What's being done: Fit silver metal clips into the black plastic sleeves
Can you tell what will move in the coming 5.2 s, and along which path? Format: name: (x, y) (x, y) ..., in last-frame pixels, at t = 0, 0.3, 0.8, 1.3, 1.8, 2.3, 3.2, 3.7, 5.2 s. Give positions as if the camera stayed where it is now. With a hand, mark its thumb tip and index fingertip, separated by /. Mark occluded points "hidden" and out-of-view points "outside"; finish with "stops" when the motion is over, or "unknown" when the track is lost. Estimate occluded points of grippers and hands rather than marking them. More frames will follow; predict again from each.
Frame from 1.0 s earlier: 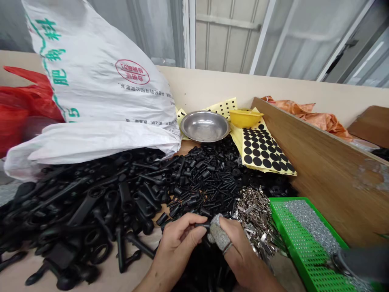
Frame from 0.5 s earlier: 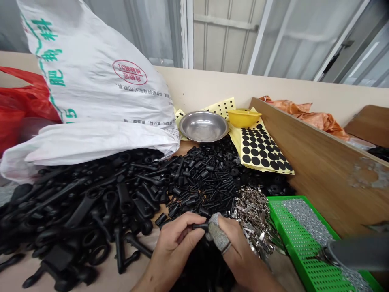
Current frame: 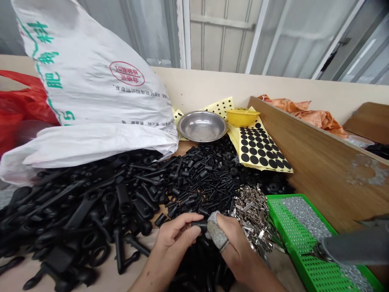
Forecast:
black plastic sleeve: (198, 225) (198, 225) (187, 206) hidden hidden hidden hidden hidden hidden
black plastic sleeve: hidden hidden hidden hidden hidden (194, 198) (203, 214) (206, 219) (201, 221)
left hand: (199, 227)/(204, 221) (198, 229)/(203, 222) (187, 210)/(191, 206) (171, 194)/(182, 195) (178, 193)/(185, 188) (193, 202)/(201, 196) (204, 218)/(210, 213) (201, 221)/(209, 213) (201, 222)/(207, 220)
right hand: (214, 231)/(215, 242) (214, 236)/(210, 244) (216, 197)/(212, 196) (225, 197)/(218, 197) (213, 202)/(212, 202) (229, 204)/(216, 204) (223, 223)/(216, 230) (216, 216)/(215, 230) (217, 226)/(216, 238)

